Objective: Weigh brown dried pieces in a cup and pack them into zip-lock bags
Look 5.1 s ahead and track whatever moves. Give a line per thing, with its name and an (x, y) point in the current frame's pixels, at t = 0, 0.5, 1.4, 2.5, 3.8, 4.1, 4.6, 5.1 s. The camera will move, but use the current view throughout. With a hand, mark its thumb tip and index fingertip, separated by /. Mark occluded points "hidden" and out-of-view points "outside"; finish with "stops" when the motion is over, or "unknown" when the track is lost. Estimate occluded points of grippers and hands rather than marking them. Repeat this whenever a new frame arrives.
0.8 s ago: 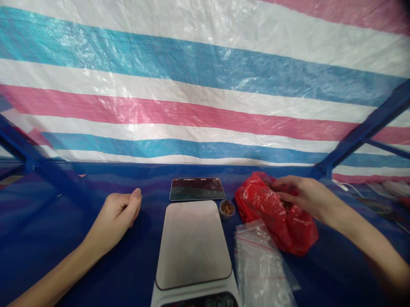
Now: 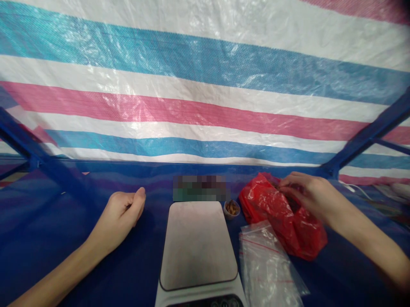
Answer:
right hand: (283, 184)/(281, 190) (250, 205)/(236, 207) (248, 203)/(234, 203) (286, 177)/(281, 179) (233, 196)/(232, 200) (238, 198)/(236, 203) (237, 203)/(234, 210) (238, 202)/(232, 207)

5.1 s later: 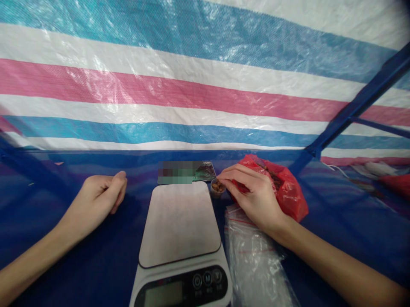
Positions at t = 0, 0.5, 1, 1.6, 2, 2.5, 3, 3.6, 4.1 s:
right hand: (223, 179)/(217, 184) (223, 179)/(218, 184) (219, 187)/(216, 190) (238, 174)/(229, 175) (265, 173)/(253, 169) (266, 154)/(263, 155) (216, 178)/(215, 177) (217, 179)/(211, 177) (219, 181)/(214, 179)

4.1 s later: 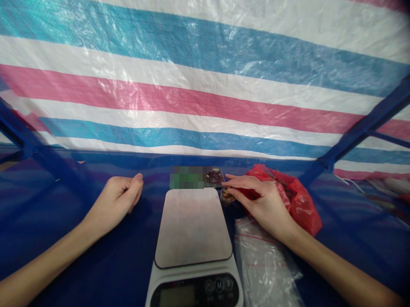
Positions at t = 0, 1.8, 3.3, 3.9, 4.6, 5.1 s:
small clear plastic cup: (227, 197) (227, 197) (227, 197) (227, 197) (226, 198) (203, 220)
right hand: (230, 189)/(225, 186) (261, 262)/(272, 281) (261, 298)/outside (228, 205)/(230, 171) (223, 207)/(222, 186) (236, 210)/(232, 201)

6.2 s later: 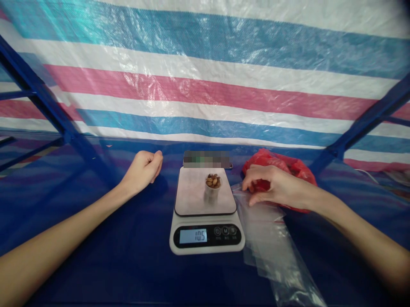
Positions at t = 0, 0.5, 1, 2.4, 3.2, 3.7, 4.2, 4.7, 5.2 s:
small clear plastic cup: (213, 187) (213, 187) (213, 187) (213, 187) (207, 184) (192, 161) (188, 162) (183, 163) (183, 155)
small clear zip-lock bag: (255, 209) (253, 196) (255, 184) (200, 125) (172, 163) (178, 166) (177, 165) (175, 165) (174, 162)
left hand: (165, 151)/(156, 180) (163, 150)/(155, 178) (161, 149)/(156, 179) (198, 129)/(201, 125) (176, 163)/(180, 161) (181, 167)/(185, 164) (185, 170)/(182, 166) (183, 169)/(183, 167) (192, 162)/(189, 158)
right hand: (244, 204)/(246, 194) (251, 187)/(261, 188) (254, 175)/(261, 176) (233, 127)/(214, 134) (212, 194)/(207, 182) (190, 169)/(193, 159) (179, 174)/(186, 161) (181, 168)/(175, 164) (196, 153)/(165, 147)

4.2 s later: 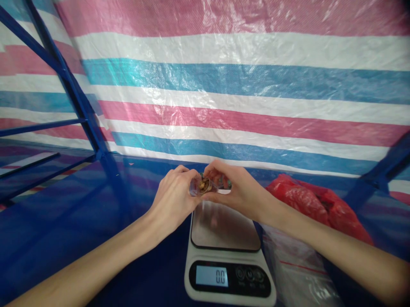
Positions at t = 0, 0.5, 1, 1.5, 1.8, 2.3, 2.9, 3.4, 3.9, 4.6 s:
small clear plastic cup: (206, 185) (202, 186) (205, 178) (257, 181) (254, 194) hidden hidden hidden hidden (262, 194)
small clear zip-lock bag: (194, 188) (193, 188) (194, 185) (185, 178) (188, 179) (198, 191) (236, 220) (240, 215) (238, 217) (234, 217)
left hand: (202, 193)/(199, 188) (201, 192)/(201, 189) (212, 186)/(208, 181) (198, 163)/(192, 165) (202, 166)/(192, 168) (206, 168)/(195, 173) (230, 186)/(226, 200) (227, 191)/(221, 198) (231, 196)/(228, 201) (228, 196)/(228, 199)
right hand: (198, 198)/(205, 184) (201, 192)/(195, 187) (217, 178)/(191, 171) (259, 178)/(257, 174) (250, 197)/(255, 200) (252, 180)/(246, 193) (248, 193)/(242, 207) (252, 188)/(250, 201) (249, 192)/(248, 206) (241, 198)/(236, 206)

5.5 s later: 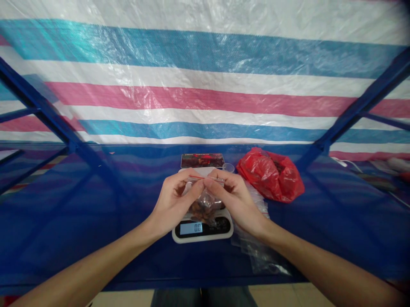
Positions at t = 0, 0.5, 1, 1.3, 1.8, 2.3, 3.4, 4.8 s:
small clear zip-lock bag: (205, 200) (202, 193) (201, 200) (201, 196) (150, 156) (151, 178) stops
left hand: (210, 183)/(208, 187) (198, 175)/(199, 182) (205, 182)/(202, 191) (200, 177)/(200, 185) (157, 144)/(151, 154) (161, 166)/(163, 161) (159, 166)/(162, 166) (161, 166)/(164, 166)
right hand: (205, 180)/(209, 196) (207, 178)/(211, 191) (201, 186)/(206, 194) (205, 177)/(211, 185) (242, 158)/(245, 163) (269, 165)/(270, 169) (240, 161)/(230, 164) (233, 152)/(229, 152)

